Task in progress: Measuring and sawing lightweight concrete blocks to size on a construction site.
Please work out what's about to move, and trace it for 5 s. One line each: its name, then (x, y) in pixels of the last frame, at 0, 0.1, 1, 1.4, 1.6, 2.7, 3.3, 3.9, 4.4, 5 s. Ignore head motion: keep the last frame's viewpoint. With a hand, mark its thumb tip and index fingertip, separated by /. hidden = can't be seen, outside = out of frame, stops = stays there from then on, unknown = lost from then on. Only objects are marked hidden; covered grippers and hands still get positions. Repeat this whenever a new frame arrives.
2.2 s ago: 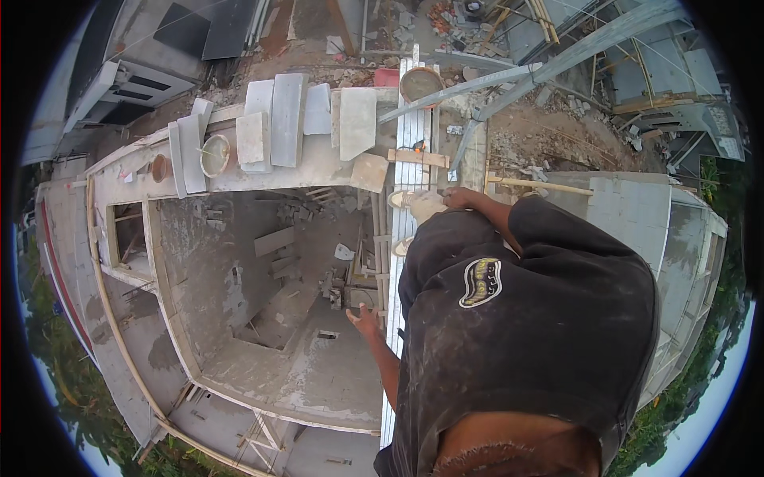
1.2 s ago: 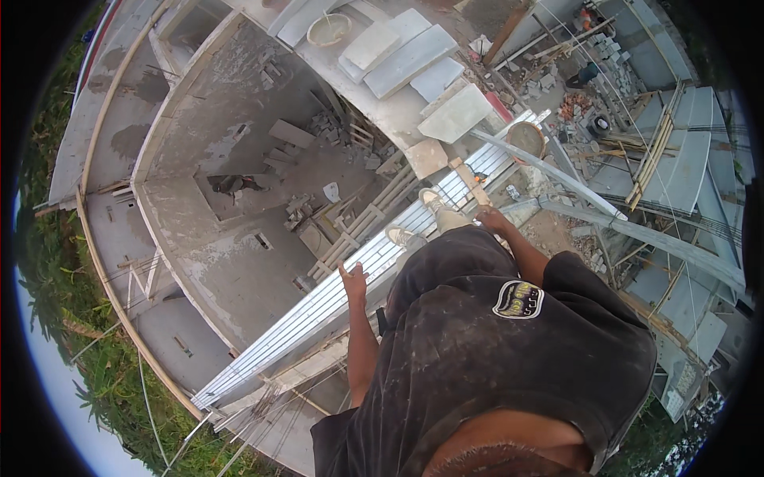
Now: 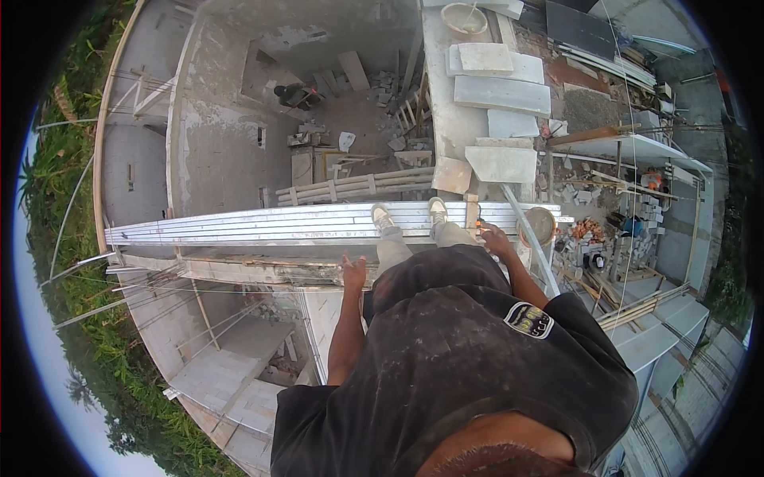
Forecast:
left hand: (363, 258)/(343, 253) (379, 260)/(360, 254) (274, 272)/(258, 273) (247, 270)/(229, 282) (294, 265)/(276, 280) (474, 226)/(467, 241) (391, 148)/(366, 159) (448, 203)/(434, 222) (474, 205)/(462, 227) (468, 231)/(456, 248)
right hand: (481, 234)/(483, 230) (489, 231)/(491, 225) (484, 178)/(483, 176) (485, 134)/(487, 132) (485, 116)/(483, 112) (502, 134)/(498, 131) (476, 114)/(467, 114) (487, 92)/(476, 90) (462, 97)/(451, 99) (442, 102)/(433, 102)

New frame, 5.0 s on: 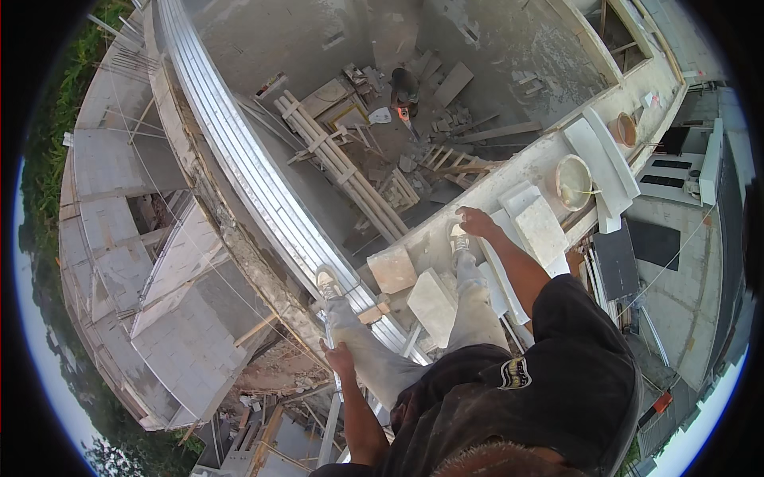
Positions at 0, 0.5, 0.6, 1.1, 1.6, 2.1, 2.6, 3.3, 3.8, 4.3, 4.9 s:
hand saw with orange handle: (403, 116) (403, 116) (403, 116) (403, 116) (403, 116) (403, 116) (403, 116) (403, 116) (403, 225) (404, 222) (442, 204)
left hand: (342, 343)/(320, 339) (339, 340)/(324, 338) (338, 342)/(324, 339) (336, 344)/(324, 340) (336, 343)/(324, 339) (334, 343)/(323, 339) (328, 347)/(319, 343) (297, 359)/(291, 359) stops
right hand: (463, 224)/(456, 212) (432, 198)/(428, 187) (431, 198)/(427, 186) (445, 198)/(439, 188) (449, 197)/(443, 187) (452, 191)/(448, 180) (412, 209)/(421, 203) (403, 239)/(400, 235) (389, 249)/(384, 245) (376, 250)/(369, 245) (424, 227)/(424, 226)

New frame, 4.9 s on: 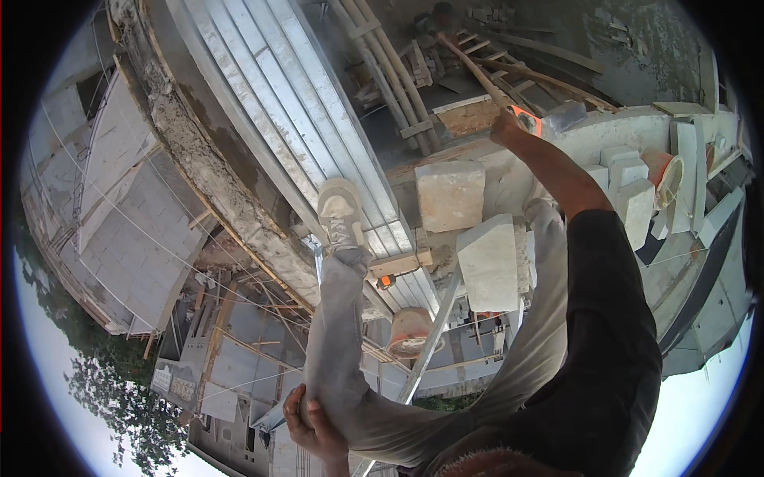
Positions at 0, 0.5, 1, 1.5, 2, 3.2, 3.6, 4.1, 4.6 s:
hand saw with orange handle: (543, 123) (534, 120) (561, 127) (659, 209) (709, 332) (683, 284) (695, 255) (665, 260) (640, 321)
left hand: (310, 404)/(299, 391) (341, 401)/(329, 391) (341, 402)/(330, 391) (331, 348)/(314, 328) (530, 359)/(502, 287) (607, 411)/(572, 359) (532, 339)/(524, 332) (449, 408)/(445, 398) outside
right hand: (500, 140)/(499, 138) (491, 150)/(485, 138) (491, 151)/(493, 147) (583, 190)/(601, 167) (706, 377)/(713, 327) (680, 317)/(696, 292) (704, 262)/(706, 263) (689, 276)/(690, 263) (658, 358)/(669, 328)

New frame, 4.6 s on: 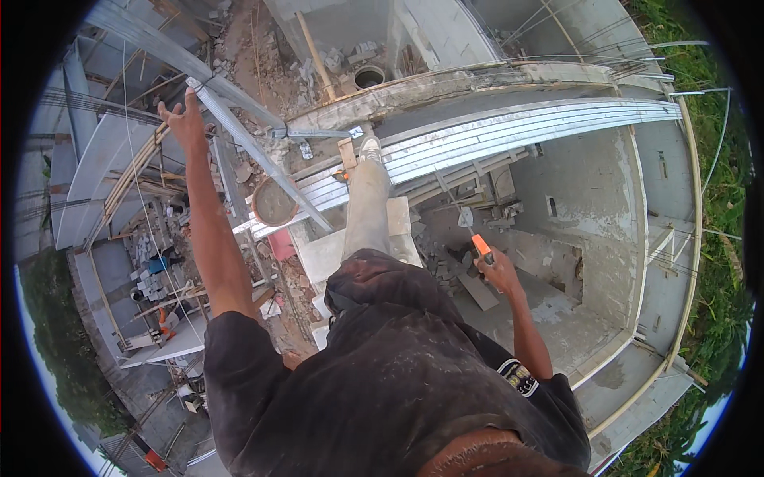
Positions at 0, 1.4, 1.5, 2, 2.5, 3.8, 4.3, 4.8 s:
hand saw with orange handle: (479, 242) (370, 33) (374, 35) (357, 67) (331, 125) (318, 155) stops
left hand: (194, 91)/(165, 108) (213, 59)/(198, 73) (213, 58)/(195, 71) (444, 203)/(430, 229) (408, 203)/(406, 226) (455, 247)/(463, 265) (488, 218)/(499, 235) (507, 250)/(517, 269)
right hand: (479, 258)/(485, 255) (395, 29)/(379, 28) (397, 30)/(382, 28) (382, 55)/(368, 56) (359, 114)/(345, 113) (336, 156)/(322, 161) (345, 174)/(344, 182) (339, 173)/(333, 180)

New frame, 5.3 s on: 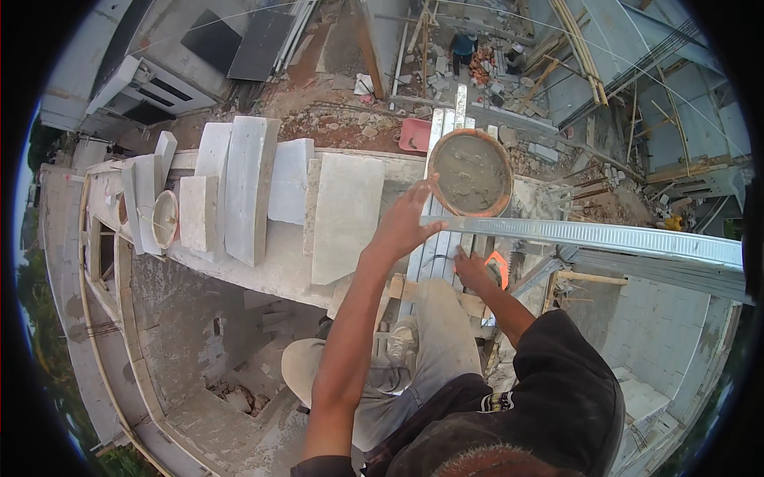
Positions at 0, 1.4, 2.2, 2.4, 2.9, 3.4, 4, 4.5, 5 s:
tape measure: (458, 265) (462, 273) (449, 270) (328, 264) (215, 268) (239, 262) (232, 294) (214, 295) (249, 301)
long lightweight concrete block: (251, 188) (251, 188) (251, 188) (251, 188) (254, 187) (278, 185) (303, 231) (331, 289) (373, 278)
left hand: (437, 225)/(427, 179) (492, 231)/(478, 206) (457, 247)/(437, 203) (364, 255)/(362, 246) (229, 272)/(237, 273) (256, 266)/(264, 275) (233, 287)/(245, 301) (221, 275)/(226, 290) (256, 275)/(261, 286)
right hand: (462, 273)/(458, 258) (462, 271)/(457, 253) (452, 277)/(459, 252) (372, 279)/(382, 253) (259, 120)/(277, 106) (271, 123)/(298, 120) (303, 189)/(339, 194) (411, 296)/(424, 314) (467, 265)/(468, 283)

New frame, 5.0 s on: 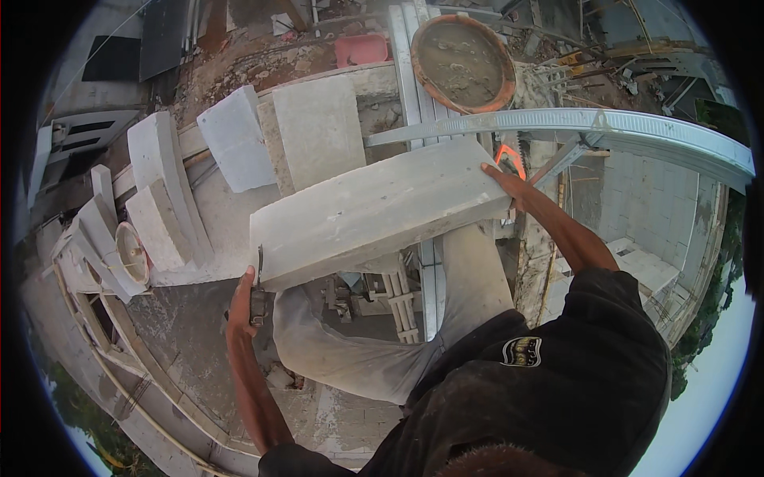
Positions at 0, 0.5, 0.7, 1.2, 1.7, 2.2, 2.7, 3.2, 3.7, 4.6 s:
tape measure: (257, 306) (274, 304) (340, 266) (369, 301) (380, 271) (391, 274) (400, 261) (250, 300) (240, 276) (238, 275)
long lightweight concrete block: (380, 212) (376, 213) (363, 216) stops
left hand: (249, 267)/(259, 275) (248, 273)/(249, 263) (295, 259)/(322, 243) (339, 284)/(353, 267) (400, 289)/(360, 238) (394, 289)/(380, 246) (395, 286)/(410, 257) (263, 296)/(262, 277) (249, 265)/(245, 266) (249, 268)/(248, 264)
right hand: (481, 168)/(481, 186) (473, 173)/(485, 147) (418, 266)/(409, 235) (390, 294)/(379, 286) (397, 276)/(385, 260) (389, 274)/(382, 265) (394, 258)/(387, 248) (500, 171)/(492, 165) (472, 184)/(468, 174) (480, 178)/(476, 171)

